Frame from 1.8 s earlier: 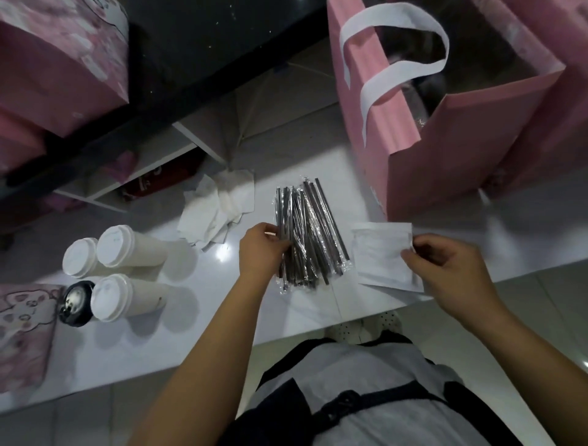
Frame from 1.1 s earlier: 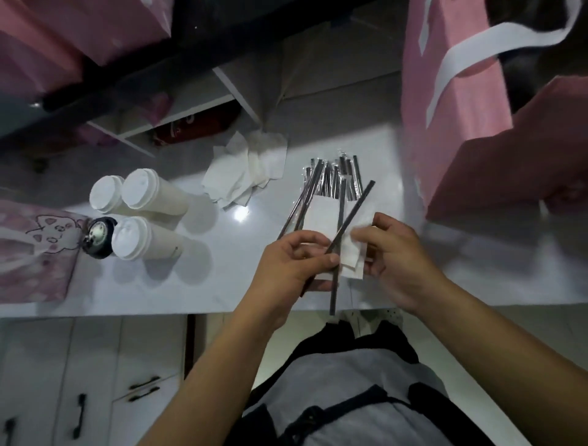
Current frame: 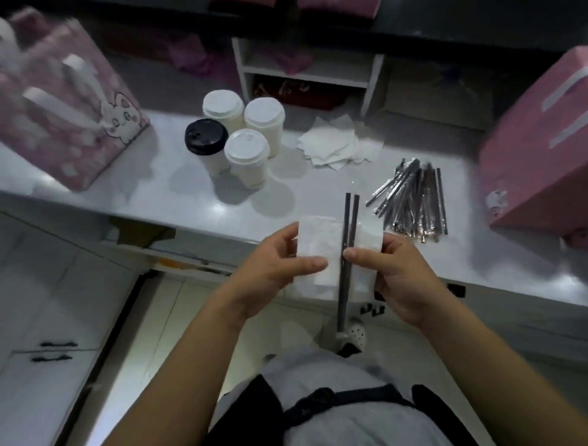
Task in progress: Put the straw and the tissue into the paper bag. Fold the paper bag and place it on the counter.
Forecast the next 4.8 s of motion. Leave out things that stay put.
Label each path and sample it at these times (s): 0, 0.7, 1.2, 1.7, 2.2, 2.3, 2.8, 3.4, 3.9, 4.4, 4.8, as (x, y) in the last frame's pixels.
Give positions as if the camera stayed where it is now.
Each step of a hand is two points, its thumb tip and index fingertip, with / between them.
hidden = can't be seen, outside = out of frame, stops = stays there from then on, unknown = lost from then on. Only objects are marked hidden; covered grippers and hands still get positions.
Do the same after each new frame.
pair of wrapped black straws: (346, 260) (152, 265) (6, 172) outside outside outside hidden hidden hidden hidden hidden
white tissue: (333, 257) (154, 264) (15, 165) outside outside outside hidden hidden hidden hidden hidden
pink cat-print bag with white handles: (66, 103) (66, 103) (66, 103) (66, 103) (44, 104) (45, 106) (18, 94) outside (26, 84) (43, 98) (10, 84)
left hand: (330, 265)/(328, 227) (139, 282)/(142, 254) (9, 177)/outside outside outside outside outside outside (6, 162)/outside (21, 163)/(23, 147) (4, 131)/outside
right hand: (345, 255)/(339, 241) (146, 260)/(145, 259) (0, 159)/(3, 168) outside outside outside (10, 88)/(11, 86) outside/(79, 18) (114, 61)/(110, 72) (125, 87)/(102, 90) (70, 89)/(87, 77)

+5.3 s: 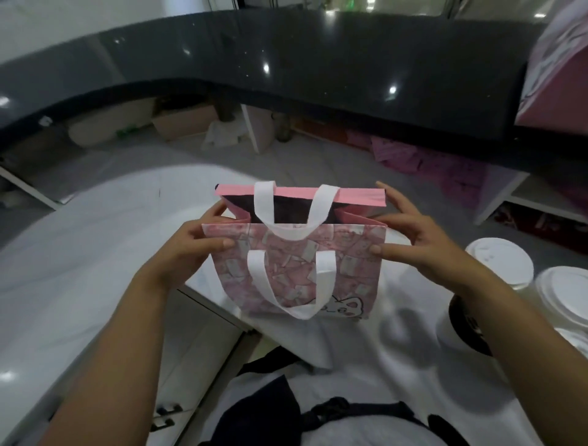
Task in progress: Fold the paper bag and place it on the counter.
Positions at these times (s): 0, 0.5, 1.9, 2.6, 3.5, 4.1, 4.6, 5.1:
pink cat-print bag with white handles: (299, 253) (313, 257) (337, 289) (331, 301) (328, 285) (317, 279) (310, 261) (308, 264)
left hand: (237, 242)/(247, 235) (249, 220)/(251, 210) (264, 228)/(276, 225) (244, 270)/(251, 263) (278, 252)/(300, 248) (238, 230)/(247, 221) (264, 185)/(259, 155) (257, 265)/(271, 259)
right hand: (368, 249)/(355, 227) (377, 211)/(372, 202) (396, 219)/(389, 209) (413, 262)/(410, 252) (364, 261)/(358, 259) (398, 253)/(399, 252) (339, 295)/(348, 294) (350, 249)/(334, 240)

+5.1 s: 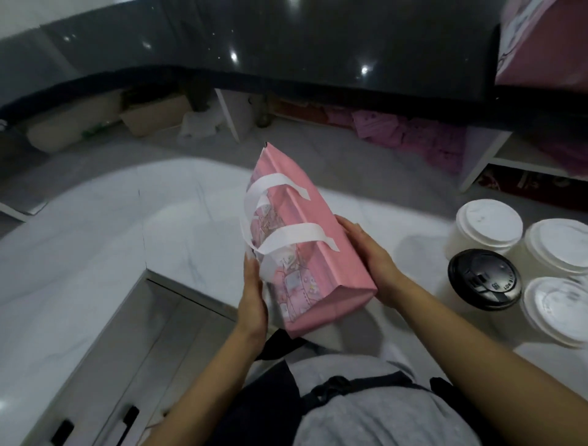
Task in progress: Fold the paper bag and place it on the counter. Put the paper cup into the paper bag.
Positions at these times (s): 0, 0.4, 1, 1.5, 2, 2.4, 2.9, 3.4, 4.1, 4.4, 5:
pink cat-print bag with white handles: (303, 248) (303, 246) (321, 124) (419, 24) (428, 12) outside outside stops
left hand: (255, 251)/(267, 246) (257, 243)/(272, 245) (253, 122)/(288, 125) outside (385, 90)/(372, 18) (418, 57)/outside (412, 43)/outside (206, 260)/(183, 216) outside unknown
right hand: (347, 226)/(330, 219) (334, 224)/(319, 223) (376, 116)/(375, 93) outside (457, 68)/outside (450, 61)/(499, 9) (443, 64)/(490, 1) (215, 231)/(222, 203) outside outside outside

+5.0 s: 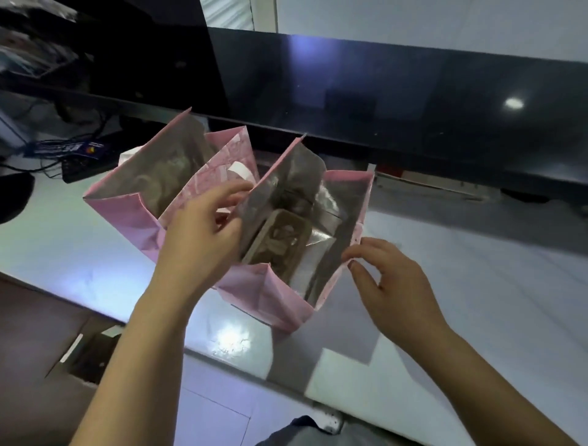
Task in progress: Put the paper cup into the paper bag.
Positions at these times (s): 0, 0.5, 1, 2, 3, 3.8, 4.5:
pink cat-print bag with white handles: (294, 239) outside hidden hidden hidden hidden hidden
left hand: (237, 208)/(253, 182) outside unknown
right hand: (347, 259)/(333, 258) outside unknown

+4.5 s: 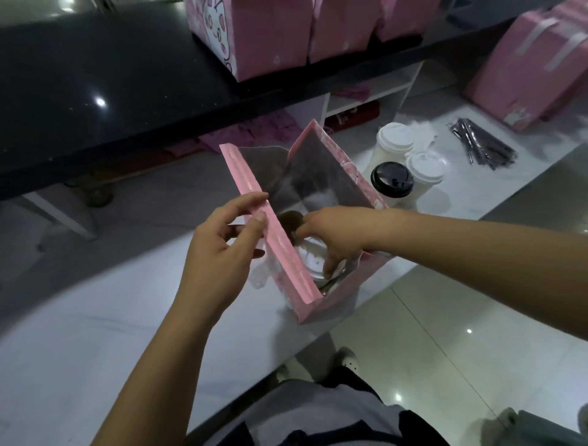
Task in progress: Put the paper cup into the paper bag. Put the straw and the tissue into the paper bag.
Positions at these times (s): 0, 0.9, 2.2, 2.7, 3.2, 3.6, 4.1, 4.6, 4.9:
pink cat-print bag with white handles: (308, 221) (347, 191) (308, 216) (317, 221) (321, 222) (323, 215) (312, 233) stops
paper cup with black lid: (390, 182) (392, 182) (293, 204) (287, 216) (291, 218) (296, 214) hidden hidden hidden
left hand: (257, 212)/(266, 193) (320, 193)/(297, 167) (246, 215)/(245, 174) (253, 224)/(248, 181) (258, 219)/(252, 178) (263, 215)/(233, 164) (405, 170)/(377, 109) (556, 262)/(538, 214) (537, 227)/(522, 189)
right hand: (323, 273)/(292, 239) (407, 190)/(376, 169) (304, 213)/(262, 184) (293, 220)/(267, 201) (302, 223)/(272, 202) (307, 221)/(270, 197) (476, 174)/(476, 120) (572, 255)/(569, 227) outside/(587, 217)

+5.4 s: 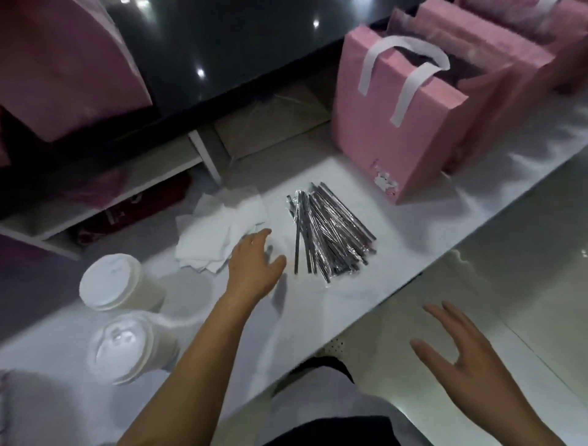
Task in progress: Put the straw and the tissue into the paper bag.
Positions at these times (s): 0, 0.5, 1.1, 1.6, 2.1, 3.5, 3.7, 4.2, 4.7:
pair of wrapped black straws: (298, 230) (295, 221) (300, 226) (342, 192) (368, 192) (352, 205) (354, 201) (353, 204) (340, 198)
white tissue: (202, 237) (202, 237) (202, 237) (202, 237) (206, 235) (346, 222) (343, 217) (339, 215) (325, 221)
left hand: (283, 257)/(269, 231) (302, 246)/(292, 216) (312, 247)/(292, 232) (323, 227)/(305, 213) (217, 244)/(211, 242) (261, 229)/(269, 224) (220, 238)/(205, 232) (200, 232)/(199, 230) (318, 219)/(322, 215)
right hand: (412, 340)/(418, 304) (343, 259)/(336, 238) (326, 225)/(316, 215) (337, 199)/(333, 198) (363, 200)/(361, 199) (351, 213)/(333, 188) (355, 213)/(347, 203) (354, 210)/(348, 201) (343, 214)/(332, 205)

